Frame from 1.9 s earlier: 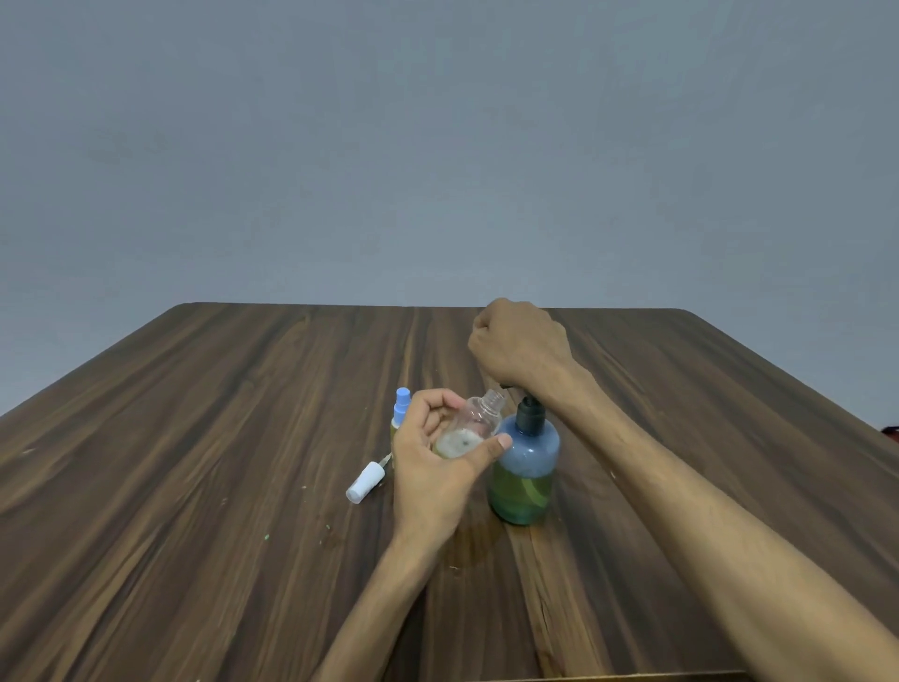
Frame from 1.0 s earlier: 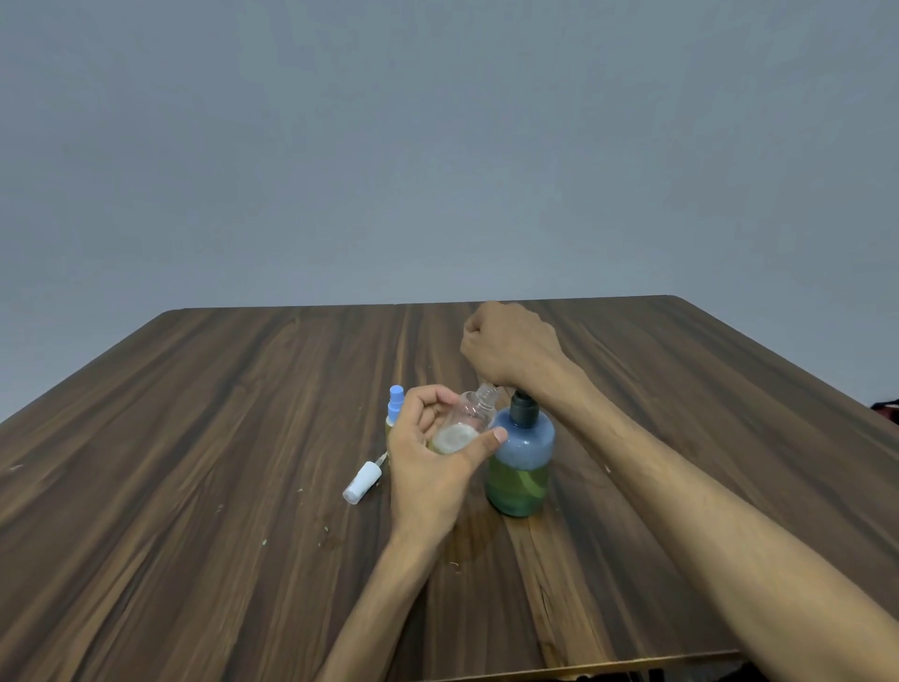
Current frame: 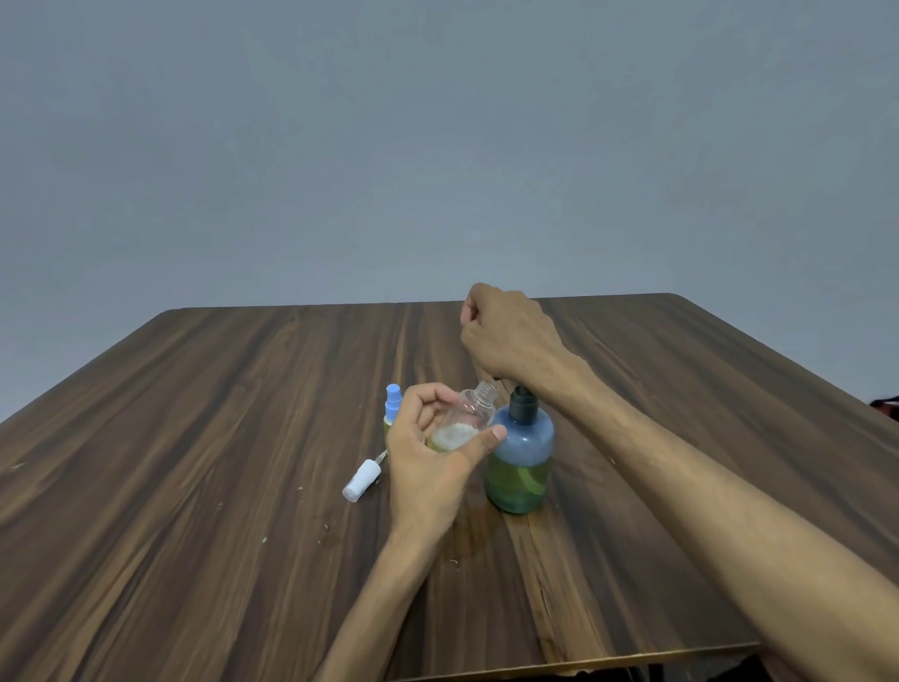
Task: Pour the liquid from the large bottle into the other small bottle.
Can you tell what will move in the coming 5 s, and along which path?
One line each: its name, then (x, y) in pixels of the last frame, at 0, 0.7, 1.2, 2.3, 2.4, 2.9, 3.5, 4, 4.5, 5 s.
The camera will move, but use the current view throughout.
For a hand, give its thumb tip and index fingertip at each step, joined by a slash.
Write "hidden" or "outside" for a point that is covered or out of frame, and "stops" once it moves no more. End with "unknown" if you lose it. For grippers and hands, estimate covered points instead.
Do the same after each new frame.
right hand: (483, 319)/(468, 320) (485, 326)/(468, 337) (486, 316)/(468, 324) (488, 330)/(488, 345) (491, 337)/(491, 352) (490, 333)/(489, 342) (491, 333)/(490, 347) (493, 333)/(490, 347) (490, 339)/(490, 357) (493, 339)/(495, 354)

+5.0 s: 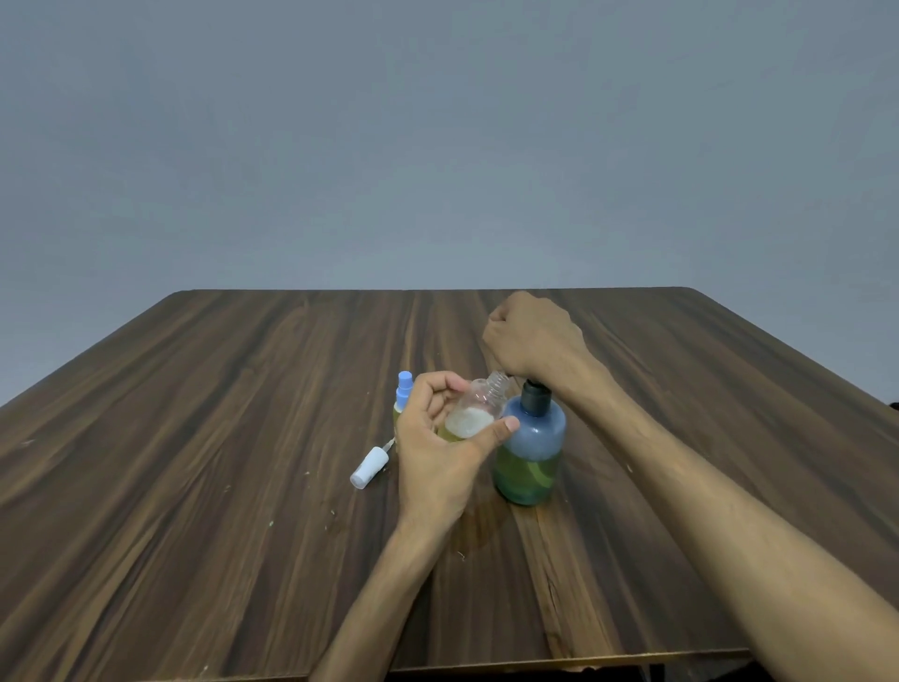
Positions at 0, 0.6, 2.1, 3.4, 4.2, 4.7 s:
right hand: (506, 329)/(508, 344) (505, 326)/(504, 346) (507, 323)/(500, 339) (506, 315)/(501, 334) (509, 346)/(477, 351) (515, 318)/(491, 355)

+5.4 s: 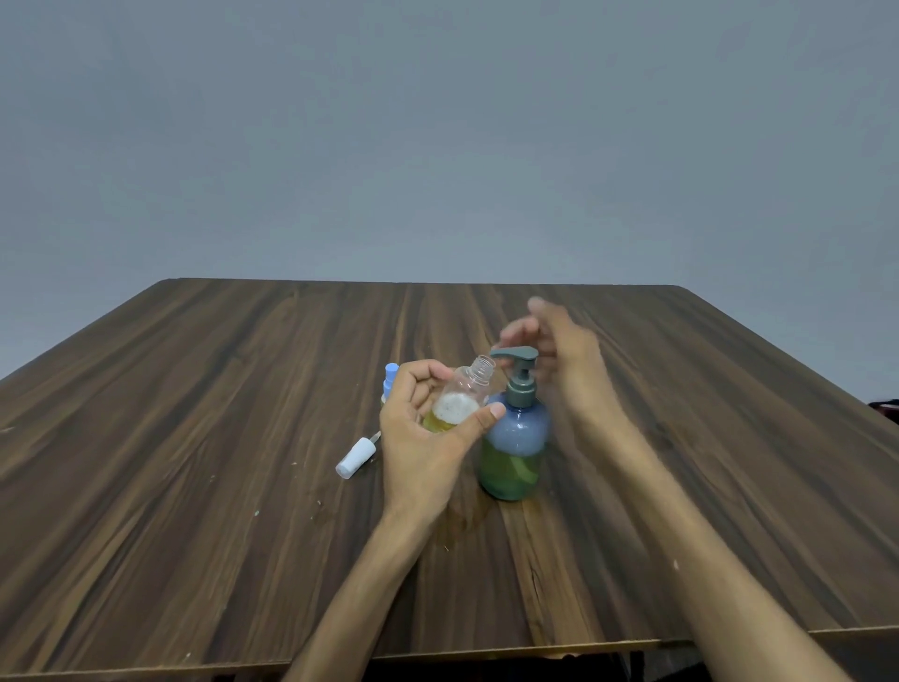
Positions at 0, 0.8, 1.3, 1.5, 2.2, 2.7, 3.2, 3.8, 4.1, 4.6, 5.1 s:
right hand: (523, 303)/(499, 346) (488, 346)/(464, 366) (482, 352)/(467, 379) (484, 361)/(465, 386) (489, 351)/(468, 370) (485, 345)/(467, 360) stops

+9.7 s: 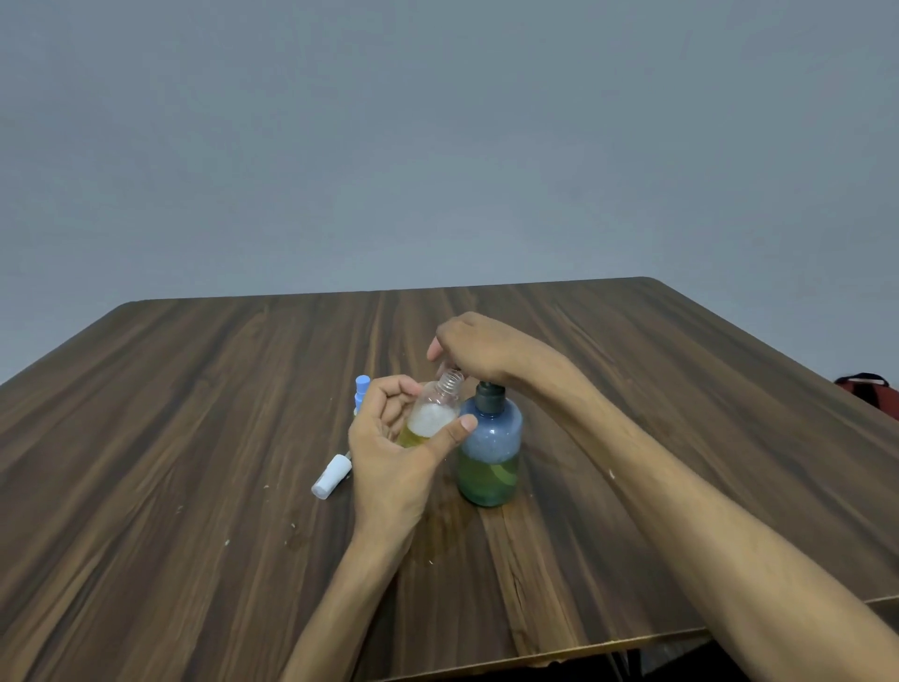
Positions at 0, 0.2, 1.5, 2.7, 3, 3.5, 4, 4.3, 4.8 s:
right hand: (451, 340)/(437, 366) (449, 339)/(438, 369) (460, 350)/(448, 374) (458, 344)/(449, 367) (460, 349)/(449, 367) (466, 350)/(456, 369) (465, 345)/(459, 358) (464, 350)/(455, 362) (462, 346)/(452, 356)

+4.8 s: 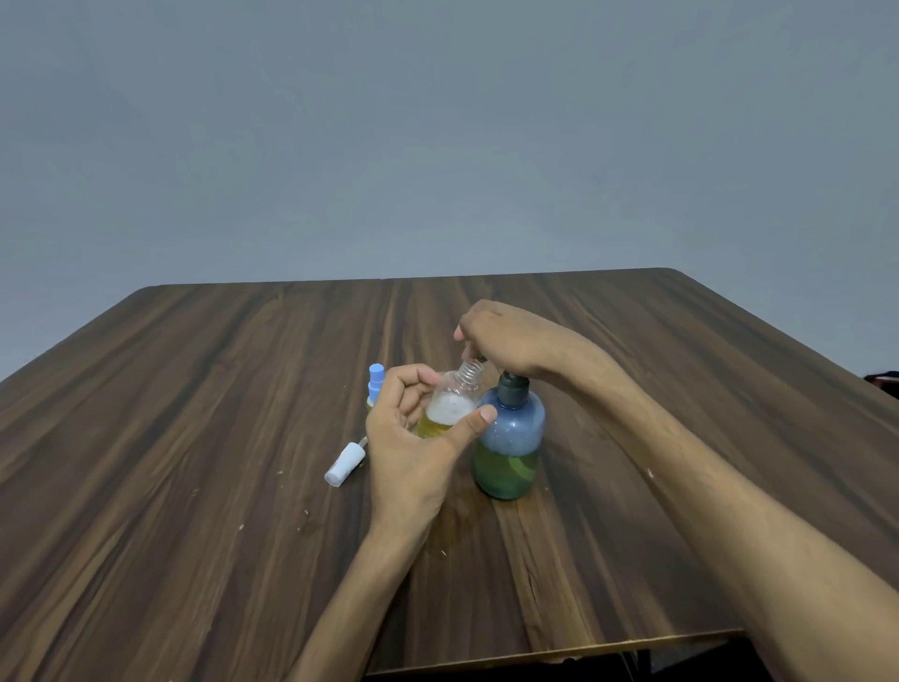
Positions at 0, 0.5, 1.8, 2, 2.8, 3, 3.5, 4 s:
right hand: (480, 335)/(468, 345) (464, 309)/(450, 329) (463, 327)/(453, 354) (458, 338)/(452, 367) (458, 326)/(455, 351) stops

